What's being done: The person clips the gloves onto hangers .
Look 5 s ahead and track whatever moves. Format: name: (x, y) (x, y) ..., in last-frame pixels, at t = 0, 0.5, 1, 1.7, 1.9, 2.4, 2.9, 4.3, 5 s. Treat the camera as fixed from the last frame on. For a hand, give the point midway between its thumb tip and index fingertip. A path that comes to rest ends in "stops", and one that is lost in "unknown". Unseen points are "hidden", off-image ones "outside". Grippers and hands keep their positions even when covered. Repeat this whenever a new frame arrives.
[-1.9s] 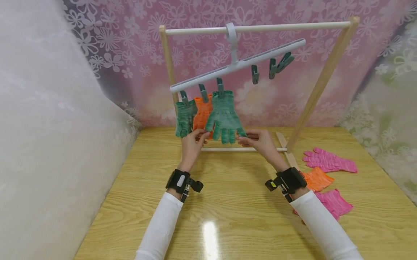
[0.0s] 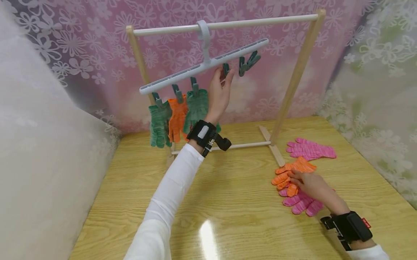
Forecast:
orange knit glove: (293, 174) (292, 177) (282, 186) (257, 185) (249, 183) (236, 178) (235, 178) (232, 160) (233, 129)
pink knit glove: (306, 200) (305, 203) (301, 210) (282, 206) (275, 202) (259, 193) (256, 187) stops
right hand: (291, 177) (291, 182) (281, 193) (257, 190) (250, 188) (237, 182) (243, 153) (238, 139) (239, 110)

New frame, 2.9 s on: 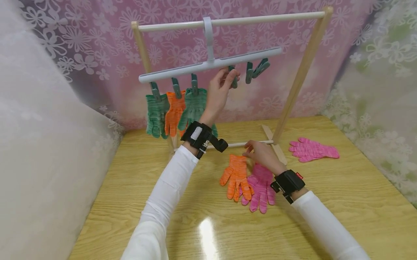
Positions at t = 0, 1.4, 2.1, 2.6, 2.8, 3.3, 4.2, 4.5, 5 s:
orange knit glove: (237, 176) (234, 158) (236, 127) (239, 114) (238, 112) stops
right hand: (246, 152) (241, 137) (242, 108) (244, 94) (243, 91) (242, 87) (242, 91) (244, 100) (245, 114)

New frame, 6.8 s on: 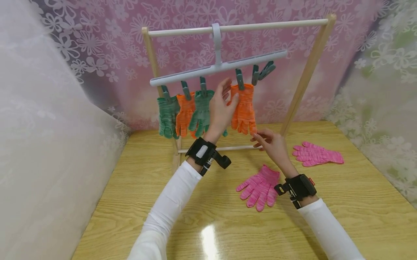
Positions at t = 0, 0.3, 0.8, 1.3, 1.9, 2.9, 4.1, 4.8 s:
orange knit glove: (244, 109) (228, 103) stops
pink knit glove: (261, 186) (261, 186) (261, 186) (261, 186) (261, 186) (260, 187) (258, 182) (257, 159)
left hand: (237, 87) (237, 84) (259, 69) (258, 69) (259, 68) (261, 81) (263, 76) (264, 75)
right hand: (256, 135) (257, 137) (262, 143) (267, 144) (274, 162) (273, 174) (267, 166) (262, 138)

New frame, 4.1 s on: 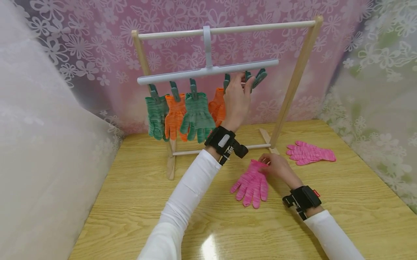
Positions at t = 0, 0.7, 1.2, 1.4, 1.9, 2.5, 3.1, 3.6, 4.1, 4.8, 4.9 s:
gray hanger with green clips: (209, 71) (209, 71) (209, 71) (209, 71) (209, 71) (208, 71) (208, 71) (209, 71) (210, 71) (226, 70) (227, 69)
pink knit glove: (252, 182) (250, 159) (250, 130) (251, 122) (251, 117) (252, 116) (252, 116) (253, 116) (255, 116) (265, 116) (266, 117)
left hand: (254, 77) (255, 77) (255, 75) (254, 76) (253, 76) (251, 76) (252, 76) (252, 76) (255, 76) (269, 79) (270, 79)
right hand: (261, 166) (255, 139) (257, 111) (257, 102) (258, 95) (256, 94) (257, 91) (257, 88) (260, 87) (274, 90) (275, 91)

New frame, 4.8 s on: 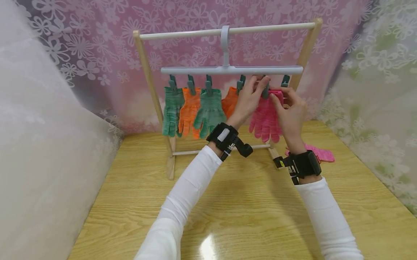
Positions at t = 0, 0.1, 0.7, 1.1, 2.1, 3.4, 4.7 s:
pink knit glove: (318, 154) (318, 154) (318, 154) (318, 154) (318, 154) (305, 154) (303, 179)
left hand: (270, 79) (271, 80) (266, 91) (261, 98) (252, 110) (290, 92) (287, 90)
right hand: (274, 91) (275, 91) (270, 113) (270, 124) (280, 135) (309, 159) (308, 184)

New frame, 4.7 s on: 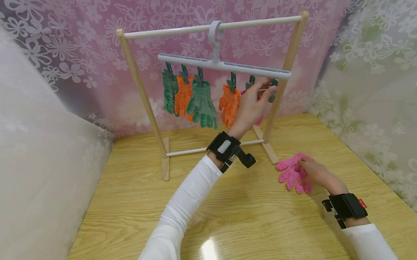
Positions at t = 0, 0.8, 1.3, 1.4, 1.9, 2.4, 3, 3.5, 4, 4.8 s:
pink knit glove: (295, 173) (277, 190) (260, 187) (256, 185) (255, 183) (256, 183) (256, 175) (255, 163) (259, 142) (262, 131)
right hand: (301, 177) (283, 194) (267, 184) (265, 183) (263, 163) (255, 164) (253, 156) (252, 144) (260, 123) (271, 109)

